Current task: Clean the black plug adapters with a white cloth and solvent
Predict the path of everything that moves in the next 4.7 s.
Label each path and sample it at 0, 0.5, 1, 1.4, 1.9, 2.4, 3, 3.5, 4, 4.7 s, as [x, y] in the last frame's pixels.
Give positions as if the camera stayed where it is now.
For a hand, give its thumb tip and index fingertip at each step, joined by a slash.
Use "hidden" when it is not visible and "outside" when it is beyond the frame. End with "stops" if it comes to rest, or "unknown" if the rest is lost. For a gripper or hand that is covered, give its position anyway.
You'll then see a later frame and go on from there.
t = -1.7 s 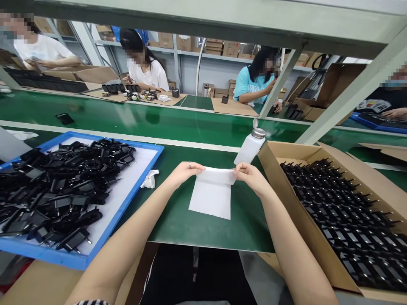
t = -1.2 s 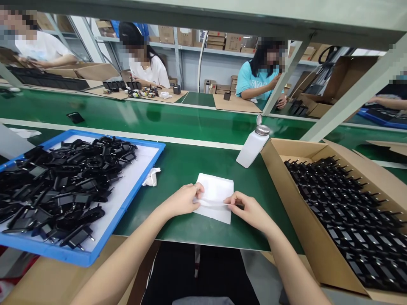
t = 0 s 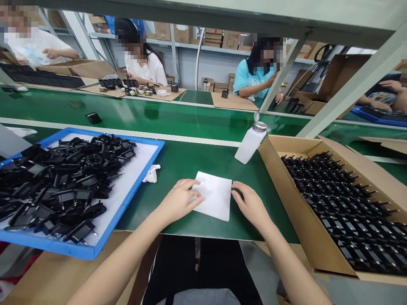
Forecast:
white cleaning cloth: [213, 196] [214, 195] [210, 196] [214, 195] [215, 196] [214, 197] [215, 199] [215, 199] [215, 186] [222, 188]
left hand: [204, 199]/[201, 198] [215, 201]/[207, 176] [200, 175]/[208, 173] [204, 179]/[207, 177] [199, 184]/[204, 189] [196, 201]/[201, 203] [200, 186]/[204, 182] [204, 191]/[202, 192] [206, 178]/[202, 178] [211, 189]/[213, 183]
right hand: [231, 192]/[228, 189] [226, 191]/[231, 179] [228, 183]/[228, 182] [229, 176]/[226, 174] [235, 186]/[234, 189] [237, 198]/[231, 200] [232, 186]/[227, 178] [229, 189]/[230, 189] [230, 177]/[233, 178] [231, 181]/[227, 169]

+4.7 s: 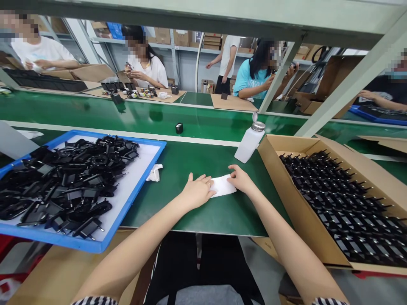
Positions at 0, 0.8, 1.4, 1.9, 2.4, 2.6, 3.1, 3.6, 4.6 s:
white cleaning cloth: [222, 186] [204, 193] [213, 194] [211, 187] [203, 189] [203, 189] [202, 188] [206, 181] [256, 116]
black adapter body: [179, 128] [179, 128] [179, 128] [205, 126] [179, 172] [182, 175] stops
left hand: [212, 187]/[214, 181] [198, 197]/[197, 183] [215, 187]/[218, 179] [223, 191]/[220, 176] [162, 171]/[163, 167] [172, 184]/[167, 176] [190, 179]/[178, 165] [188, 181]/[180, 169] [185, 181]/[181, 173]
right hand: [231, 179]/[227, 168] [197, 183]/[197, 168] [215, 152]/[216, 149] [207, 133]/[212, 124] [177, 181]/[175, 163] [192, 169]/[195, 154] [207, 191]/[207, 178] [211, 178]/[215, 177] [260, 119]/[256, 117]

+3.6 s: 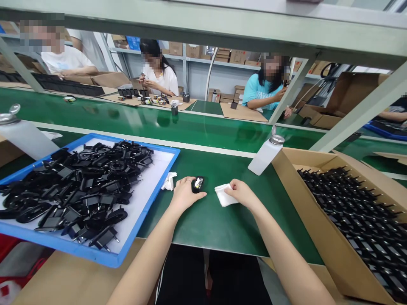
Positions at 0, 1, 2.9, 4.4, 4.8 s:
white cleaning cloth: [226, 195] [280, 131] hidden [281, 134] [280, 134]
right hand: [226, 190]/[231, 189] [281, 133]/[276, 131] unknown

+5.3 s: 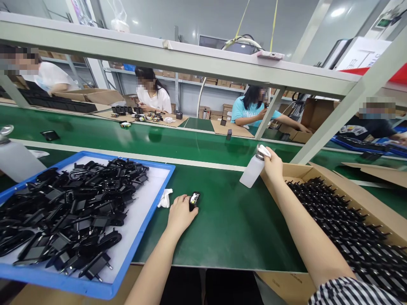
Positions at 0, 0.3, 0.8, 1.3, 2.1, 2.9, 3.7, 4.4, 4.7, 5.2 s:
white cleaning cloth: [265, 152] [266, 149] [205, 183] [208, 192] [214, 191] stops
black adapter body: [194, 201] [194, 200] [197, 199] [194, 196] [186, 221] [189, 225] [187, 226] [188, 223] [191, 219] [190, 219]
black two-pin plug cap: hidden hidden hidden hidden hidden [141, 176] [187, 221] [187, 219] [191, 215] [190, 215]
left hand: [194, 206]/[191, 199] [194, 207]/[191, 199] [199, 198]/[198, 194] [193, 194]/[196, 190] [190, 229]/[186, 217] [192, 232]/[189, 218] [191, 228]/[187, 213] [190, 228]/[184, 215] [190, 230]/[183, 224] [188, 232]/[182, 218]
right hand: [266, 155]/[263, 146] [267, 154]/[264, 144] [208, 181]/[203, 176] [210, 195]/[205, 186] [203, 180]/[198, 175] [137, 178]/[135, 177] [190, 223]/[186, 219] [188, 225]/[186, 217] [189, 222]/[185, 220] [190, 221]/[191, 220]

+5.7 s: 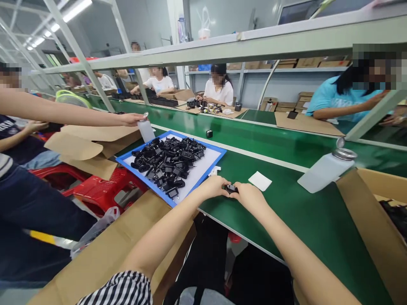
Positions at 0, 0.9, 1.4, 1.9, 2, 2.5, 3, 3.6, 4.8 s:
black adapter body: [230, 191] [232, 190] [233, 190] [234, 190] [233, 188] [234, 192] [234, 192] [233, 193] [393, 186]
black two-pin plug cap: [231, 187] [232, 187] [233, 186] [234, 187] [233, 184] [234, 188] [236, 191] [235, 191] outside
black adapter body: [209, 134] [209, 134] [209, 134] [209, 134] [209, 134] [209, 134] [252, 137] [234, 160] [237, 167]
left hand: [229, 194]/[230, 185] [230, 196]/[230, 185] [230, 196]/[229, 188] [231, 196]/[229, 191] [231, 194]/[232, 188] [230, 195]/[232, 188] [235, 195]/[240, 188] [237, 196]/[236, 188] [237, 173]/[227, 164]
right hand: [232, 193]/[235, 191] [234, 193]/[235, 192] [234, 193]/[236, 192] [231, 193]/[234, 196] [232, 191]/[233, 191] [238, 193]/[237, 187] [250, 142]/[259, 135] [229, 175]/[232, 159] outside

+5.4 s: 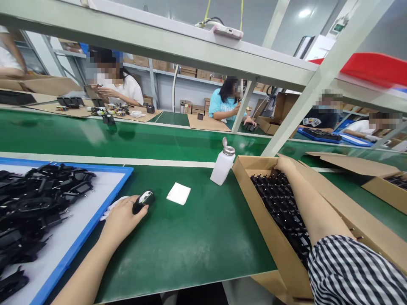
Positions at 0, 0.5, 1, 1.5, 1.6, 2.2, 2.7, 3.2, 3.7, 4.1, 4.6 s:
white cleaning cloth: [179, 193] [179, 193] [177, 194] [153, 210] [152, 220] [174, 212] [145, 245] [165, 211] [169, 254] [199, 209] [199, 209]
black adapter body: [144, 201] [142, 200] [148, 231] [150, 229] [146, 234] [156, 227] [164, 222] [163, 227] [165, 225] [168, 224] [168, 224]
left hand: [146, 205]/[142, 201] [148, 202]/[139, 198] [156, 232]/[156, 222] [157, 233]/[156, 221] [157, 233]/[155, 223] [157, 233]/[155, 221] [150, 236]/[156, 229] [159, 235]/[156, 223] [156, 236]/[156, 221] [63, 232]/[64, 220] [6, 258]/outside

